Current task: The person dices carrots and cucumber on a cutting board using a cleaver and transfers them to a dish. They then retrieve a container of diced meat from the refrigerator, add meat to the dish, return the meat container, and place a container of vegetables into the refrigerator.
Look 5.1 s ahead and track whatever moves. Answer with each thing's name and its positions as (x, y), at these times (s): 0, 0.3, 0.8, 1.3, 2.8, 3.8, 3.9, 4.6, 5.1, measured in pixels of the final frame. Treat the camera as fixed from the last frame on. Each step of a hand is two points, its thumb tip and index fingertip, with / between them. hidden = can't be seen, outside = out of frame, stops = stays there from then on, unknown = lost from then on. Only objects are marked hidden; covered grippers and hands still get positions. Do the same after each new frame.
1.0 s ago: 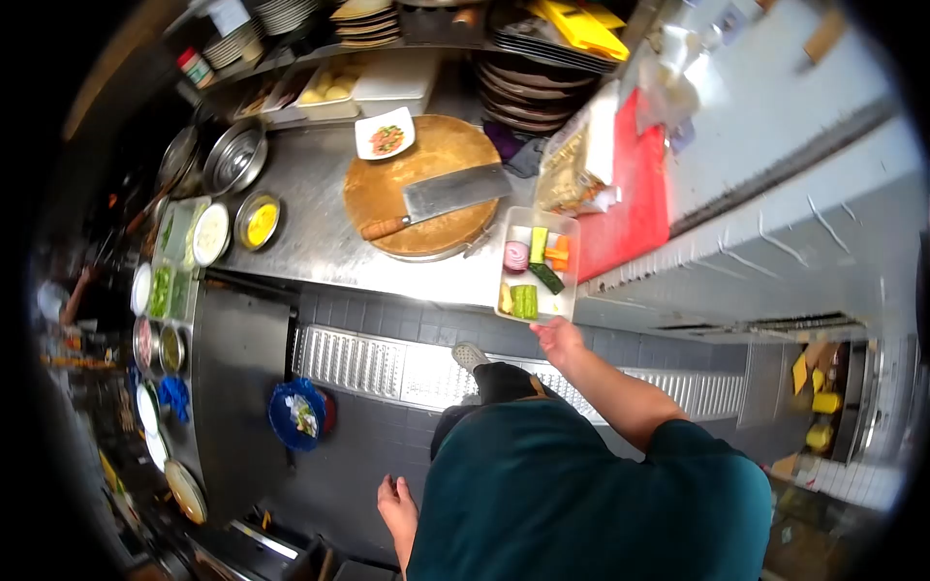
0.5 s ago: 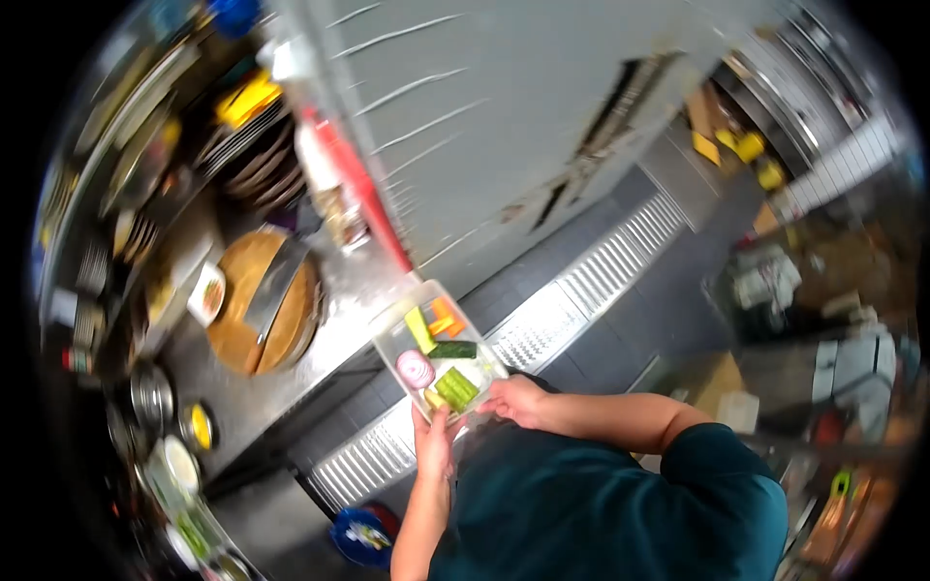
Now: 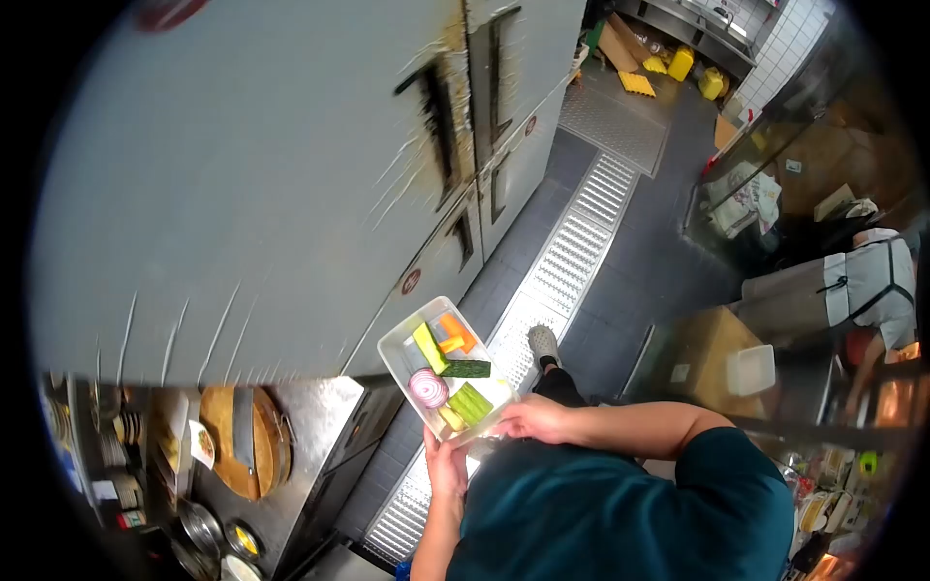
clear plastic container of vegetables: (445, 370) (458, 327) (502, 296) (532, 219) hidden hidden hidden hidden hidden
grey refrigerator door: (523, 61) (523, 61) (566, 104) (610, 161) (533, 104) hidden hidden hidden hidden
left hand: (456, 441)/(431, 409) (472, 380)/(446, 368) (514, 326)/(493, 320) (530, 239)/(517, 236) (491, 422)/(483, 433) (512, 556)/(516, 545) (515, 569)/(511, 557) outside outside
right hand: (503, 415)/(491, 415) (551, 258)/(539, 247) (508, 191)/(507, 187) (647, 167)/(658, 159) (542, 168)/(544, 176) (408, 476)/(392, 454) (409, 489)/(396, 458) (329, 537)/(345, 538) (278, 528)/(293, 526)

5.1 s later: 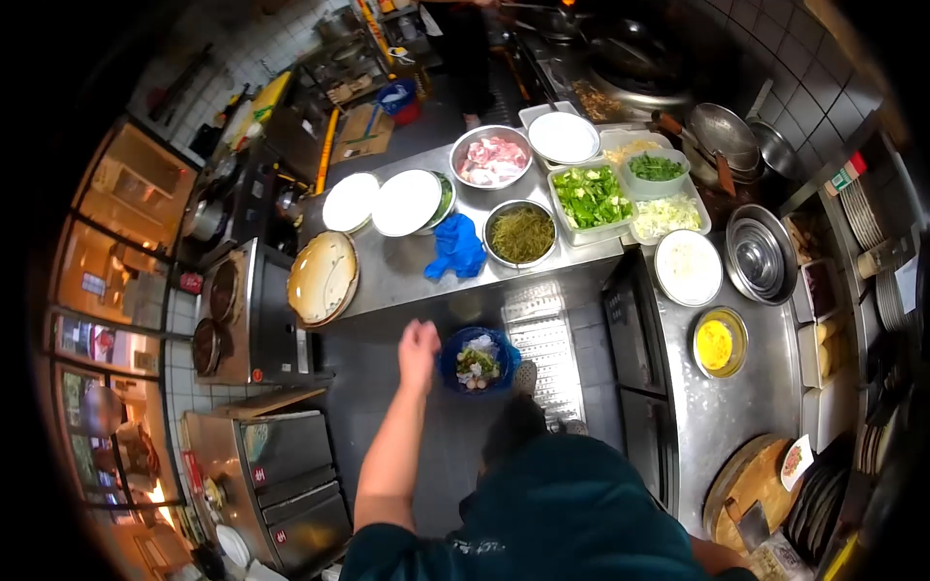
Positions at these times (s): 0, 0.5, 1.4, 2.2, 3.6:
bowl of greens covered with a white plate: (411, 203) (411, 209) (408, 259) (408, 259) hidden
white round plate: (350, 202) (350, 202) (350, 197) (373, 174) (373, 174)
left hand: (429, 324)/(426, 318) (404, 229)/(403, 230) (361, 205)/(353, 203) (364, 152)/(365, 159) (387, 136)/(381, 133)
right hand: (698, 519)/(683, 522) (681, 548)/(664, 552) (682, 477)/(666, 484) (587, 441)/(586, 450) unknown

